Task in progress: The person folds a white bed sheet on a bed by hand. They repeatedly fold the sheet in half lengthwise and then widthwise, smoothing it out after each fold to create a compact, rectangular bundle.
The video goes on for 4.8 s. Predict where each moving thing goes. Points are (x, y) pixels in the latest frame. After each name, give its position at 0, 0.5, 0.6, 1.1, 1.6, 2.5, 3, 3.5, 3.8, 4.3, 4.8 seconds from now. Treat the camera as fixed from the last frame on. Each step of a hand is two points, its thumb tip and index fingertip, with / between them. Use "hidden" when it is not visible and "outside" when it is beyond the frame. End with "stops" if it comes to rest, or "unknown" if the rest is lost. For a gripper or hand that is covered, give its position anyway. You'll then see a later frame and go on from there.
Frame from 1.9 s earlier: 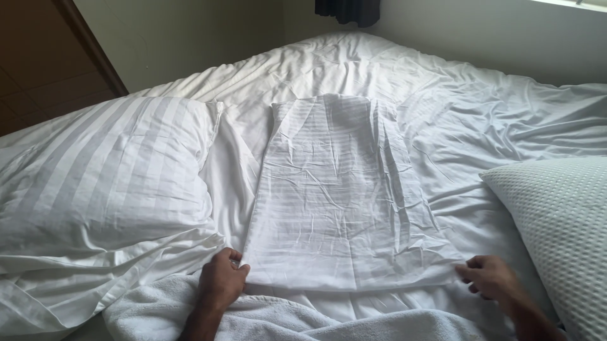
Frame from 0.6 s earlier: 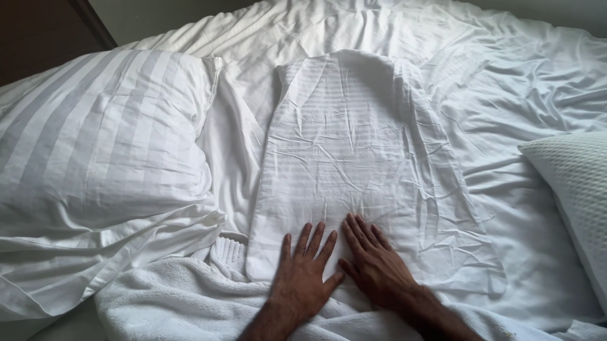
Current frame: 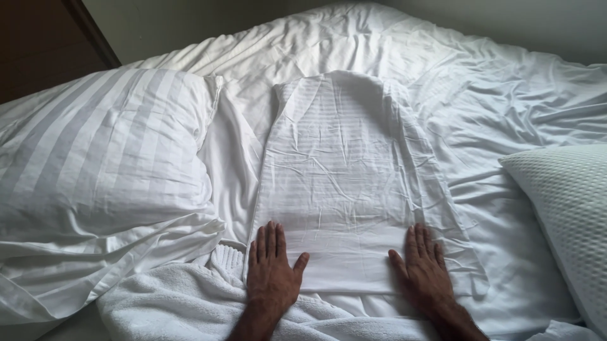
left hand: (307, 249)/(278, 217) (300, 240)/(264, 211) (296, 243)/(262, 217) (322, 250)/(302, 218) (311, 237)/(294, 207) (324, 232)/(303, 203) (314, 227)/(291, 203) (350, 216)/(344, 192) (327, 206)/(311, 182) (292, 210)/(268, 187) (257, 250)/(245, 226)
right hand: (392, 254)/(413, 227) (423, 246)/(451, 228) (426, 247)/(454, 226) (415, 246)/(438, 216) (376, 241)/(388, 208) (382, 235)/(396, 203) (385, 230)/(400, 201) (356, 220)/(358, 192) (374, 211)/(387, 183) (417, 216)/(436, 193) (443, 253)/(456, 229)

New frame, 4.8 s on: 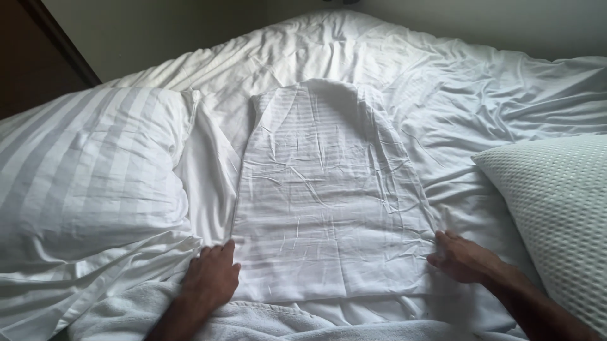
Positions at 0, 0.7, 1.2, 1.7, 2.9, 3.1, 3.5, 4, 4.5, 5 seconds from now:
white striped sheet (pillowcase-sized): (332, 188) (333, 182) (335, 222) (336, 253) stops
left hand: (240, 265)/(228, 242) (233, 250)/(227, 237) (186, 303)/(194, 302) outside (285, 267)/(261, 240) (274, 260)/(246, 236) (263, 252)/(230, 233) (326, 269)/(303, 237) (301, 258)/(279, 229) (271, 248)/(236, 229)
right hand: (427, 256)/(440, 231) (454, 244)/(456, 254) (502, 279)/(513, 294) unknown

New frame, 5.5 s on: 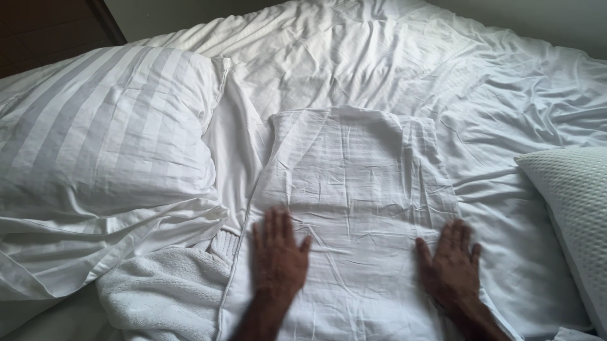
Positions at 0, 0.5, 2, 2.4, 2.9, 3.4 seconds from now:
left hand: (309, 235)/(281, 211) (336, 246)/(321, 215) (305, 195)/(284, 172) (291, 208)/(263, 185) (279, 227)/(254, 201) (253, 214)/(241, 201)
right hand: (417, 244)/(447, 223) (397, 248)/(417, 220) (407, 210)/(426, 186) (417, 224)/(442, 204) (431, 239)/(456, 219) (455, 238)/(466, 224)

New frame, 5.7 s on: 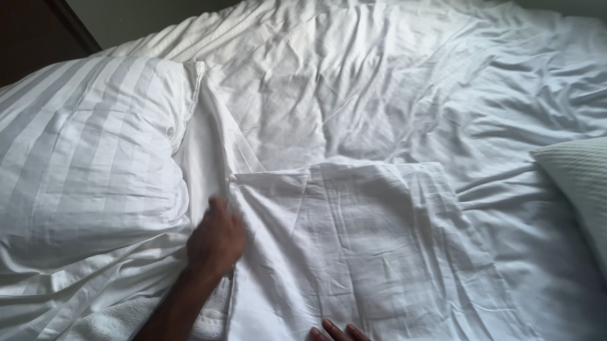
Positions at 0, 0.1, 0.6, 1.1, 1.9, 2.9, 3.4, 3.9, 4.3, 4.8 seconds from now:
left hand: (238, 215)/(219, 210) (239, 243)/(221, 240) (229, 269)/(224, 259) (329, 295)/(315, 254) (304, 299)/(246, 260) (329, 265)/(314, 225) (287, 237)/(258, 206) (281, 235)/(251, 206) (297, 214)/(283, 183) (269, 199)/(252, 175)
right hand: outside/(311, 327) outside/(317, 323) (403, 293)/(431, 258) (355, 307)/(361, 256) (413, 259)/(439, 228) (352, 271)/(355, 227) (378, 242)/(387, 202) (411, 214)/(426, 185) (389, 216)/(394, 182) (403, 191)/(408, 166)

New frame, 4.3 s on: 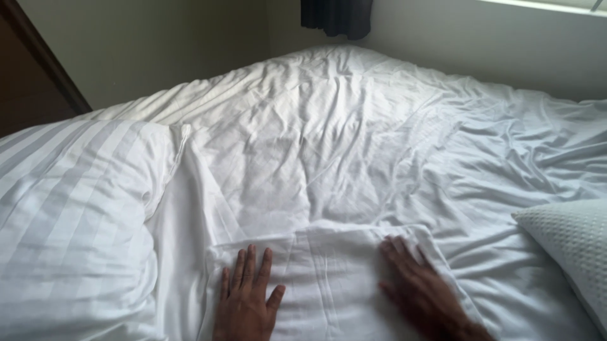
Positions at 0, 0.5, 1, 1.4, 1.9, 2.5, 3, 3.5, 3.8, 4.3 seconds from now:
white striped sheet (pillowcase-sized): (337, 317) (337, 317) (329, 293) (333, 300) (344, 331) (344, 331) (344, 331) (344, 331) (344, 331) outside
left hand: (282, 285)/(266, 248) (251, 265)/(234, 238) (238, 248)/(230, 250) (235, 241)/(222, 242) (311, 268)/(298, 234) (250, 264)/(229, 234) (283, 334)/(268, 288) outside outside outside
right hand: (384, 286)/(387, 245) (397, 253)/(399, 225) (420, 232)/(421, 234) (425, 228)/(428, 222) (336, 269)/(341, 233) (398, 251)/(414, 222) (400, 299)/(409, 253) outside/(456, 317) outside outside

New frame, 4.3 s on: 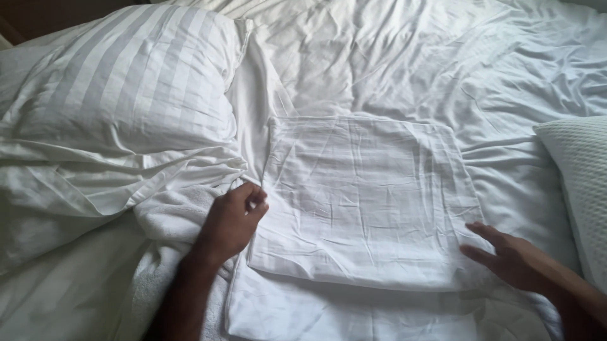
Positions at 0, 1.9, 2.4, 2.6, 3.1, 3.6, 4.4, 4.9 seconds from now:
white striped sheet (pillowcase-sized): (365, 239) hidden hidden hidden (379, 205) (367, 183) (364, 191) (366, 192)

